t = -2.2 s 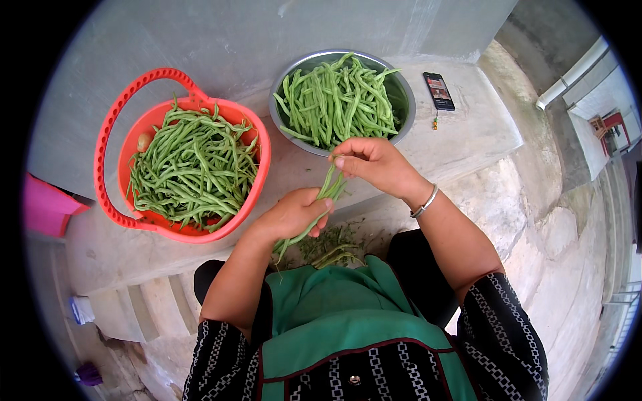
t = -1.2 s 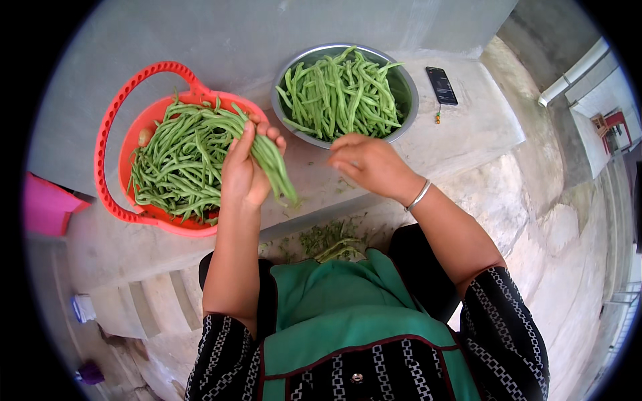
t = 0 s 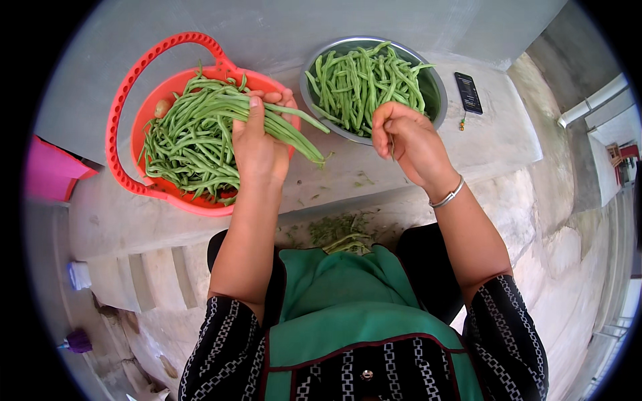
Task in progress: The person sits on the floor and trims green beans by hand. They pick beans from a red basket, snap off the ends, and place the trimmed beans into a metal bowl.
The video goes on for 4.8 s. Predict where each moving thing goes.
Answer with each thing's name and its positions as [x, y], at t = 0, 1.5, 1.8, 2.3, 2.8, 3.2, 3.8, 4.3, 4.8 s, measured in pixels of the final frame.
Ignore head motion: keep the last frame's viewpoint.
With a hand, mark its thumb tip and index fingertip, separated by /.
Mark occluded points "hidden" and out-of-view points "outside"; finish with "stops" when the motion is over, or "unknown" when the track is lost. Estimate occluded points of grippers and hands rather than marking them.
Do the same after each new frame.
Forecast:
bunch of green beans: [269, 116] [275, 124] [271, 124] [284, 128] [315, 143] [364, 75] hidden hidden hidden
left hand: [253, 97]/[264, 95] [261, 103]/[270, 102] [258, 107]/[270, 105] [271, 110]/[281, 109] [319, 118]/[333, 113] [369, 52]/[373, 62] [324, 131]/[331, 123] [237, 123]/[224, 131] [259, 101]/[252, 92]
right hand: [389, 123]/[377, 129] [332, 160]/[335, 157] [349, 145]/[346, 150] [331, 162]/[336, 157] [369, 149]/[367, 161] [407, 66]/[398, 74] [339, 190]/[332, 180] [300, 181]/[296, 173] [346, 148]/[342, 135]

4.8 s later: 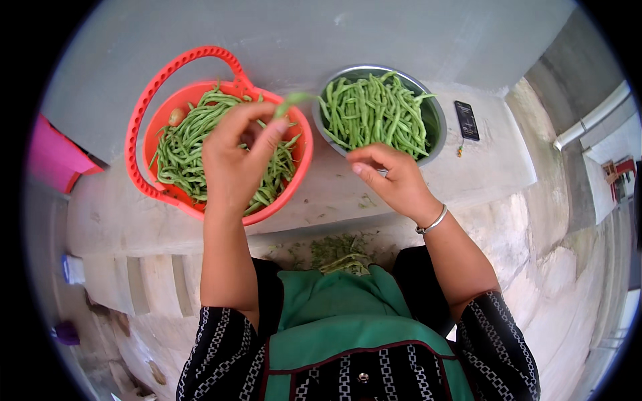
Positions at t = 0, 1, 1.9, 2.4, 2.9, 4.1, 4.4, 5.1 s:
curved green bean: [284, 107] [369, 189] [319, 139] [350, 142] [372, 157] hidden hidden hidden
short green bean: hidden hidden hidden hidden hidden [251, 140] [300, 151] [361, 191]
left hand: [284, 125]/[278, 116] [370, 177]/[368, 173] [286, 116]/[290, 115] [326, 140]/[325, 135] [362, 171]/[354, 164] [255, 152]/[247, 142] [302, 160]/[301, 145] [357, 200]/[356, 196]
right hand: [356, 172]/[352, 160] [387, 167]/[393, 170] [379, 178]/[375, 166] [410, 141]/[412, 147] [376, 185]/[387, 187] [320, 141]/[317, 136] [346, 142]/[339, 133] [382, 192]/[384, 185]

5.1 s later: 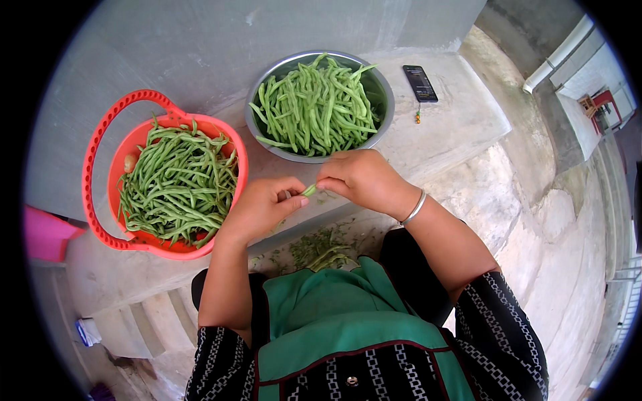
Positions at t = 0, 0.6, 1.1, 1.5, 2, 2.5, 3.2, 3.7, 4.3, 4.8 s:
short green bean: [304, 192] [269, 165] [276, 163] [302, 169] [279, 158] hidden hidden hidden hidden hidden
small bunch of long green beans: hidden hidden hidden hidden hidden hidden hidden [198, 136] [262, 164] [300, 179]
left hand: [303, 202]/[302, 198] [265, 165]/[264, 159] [265, 171]/[262, 158] [300, 191]/[303, 180] [288, 169]/[289, 161] [281, 145]/[280, 130] [198, 163]/[198, 154] [204, 159]/[205, 152] [235, 148]/[250, 136] [303, 173]/[311, 169]
right hand: [325, 188]/[326, 180] [311, 173]/[308, 168] [321, 163]/[320, 158] [319, 149]/[319, 147] [309, 172]/[305, 165] [313, 111]/[309, 111] [220, 149]/[220, 140] [211, 138]/[207, 123] [289, 188]/[280, 166] [320, 138]/[319, 133]

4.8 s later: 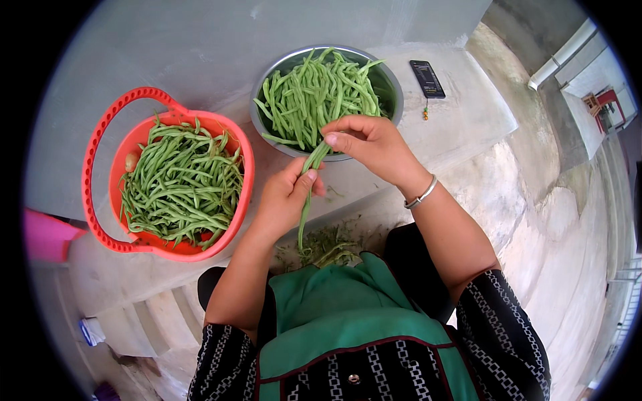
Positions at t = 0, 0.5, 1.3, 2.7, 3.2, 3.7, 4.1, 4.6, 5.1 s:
small bunch of long green beans: [309, 178] [295, 182] [311, 196] [241, 156] [237, 152] [205, 155] [214, 154] [245, 163] [263, 116]
left hand: [312, 172]/[320, 168] [299, 188]/[300, 186] [316, 185]/[323, 187] [217, 145]/[229, 135] [207, 145]/[218, 133] [179, 154]/[189, 137] [188, 151]/[199, 137] [244, 164]/[246, 151] [263, 93]/[265, 90]
right hand: [331, 136]/[329, 131] [335, 169]/[335, 162] [321, 156]/[317, 154] [334, 178]/[324, 175] [298, 183]/[291, 179] [308, 191]/[307, 191] [295, 192]/[296, 185] [323, 138]/[328, 140] [324, 161]/[333, 163]

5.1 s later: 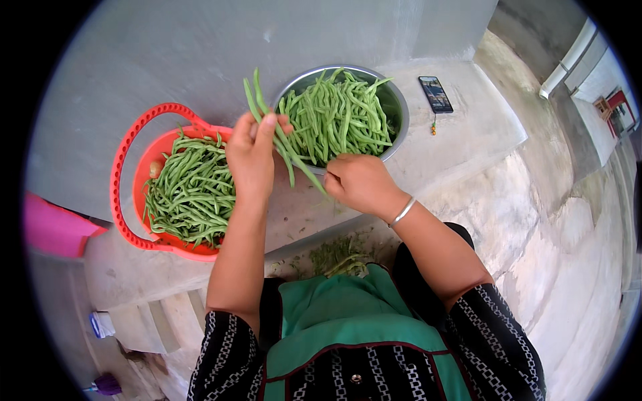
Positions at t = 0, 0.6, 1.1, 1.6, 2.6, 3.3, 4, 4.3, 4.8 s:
long green bean: hidden hidden hidden [148, 232] [322, 215] [250, 171] [237, 170] [236, 169] [309, 138]
left hand: [275, 115]/[278, 112] [273, 165]/[272, 155] [212, 196]/[212, 188] [158, 194]/[154, 189] [322, 216]/[324, 205] [236, 167]/[233, 157] [218, 170]/[214, 159] [232, 168]/[234, 156] [306, 152]/[314, 151]
right hand: [332, 175]/[340, 177] [308, 221]/[304, 214] [299, 239]/[297, 235] [319, 213]/[317, 209] [341, 172]/[343, 169] [338, 227]/[337, 214] [317, 201]/[319, 202] [317, 202]/[323, 200] [325, 198]/[326, 193]

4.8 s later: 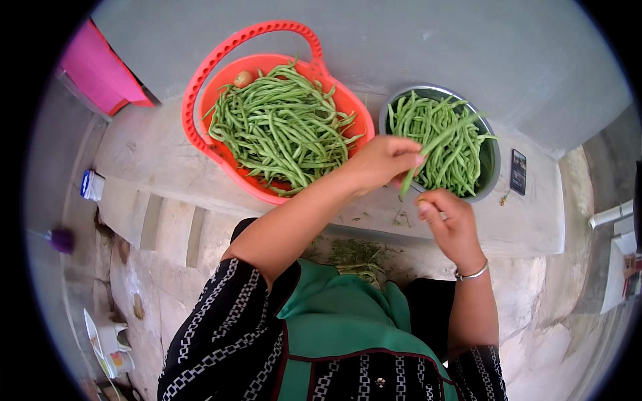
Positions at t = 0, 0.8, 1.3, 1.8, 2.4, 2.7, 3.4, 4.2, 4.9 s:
handful of green beans: hidden hidden hidden hidden [316, 70] [362, 112] [330, 130] hidden hidden
left hand: [422, 159]/[425, 161] [292, 115]/[299, 112] [255, 94]/[260, 89] [249, 93]/[254, 87] [278, 102]/[287, 97] [319, 109]/[335, 107] [287, 126]/[283, 119] [412, 188]/[413, 174] [403, 180]/[411, 167]
right hand: [419, 208]/[420, 204] [305, 199]/[304, 196] [292, 76]/[291, 67] [300, 87]/[301, 81] [319, 82]/[329, 75] [356, 118]/[361, 115] [341, 115]/[345, 115] [452, 192]/[451, 182] [441, 205]/[438, 201]

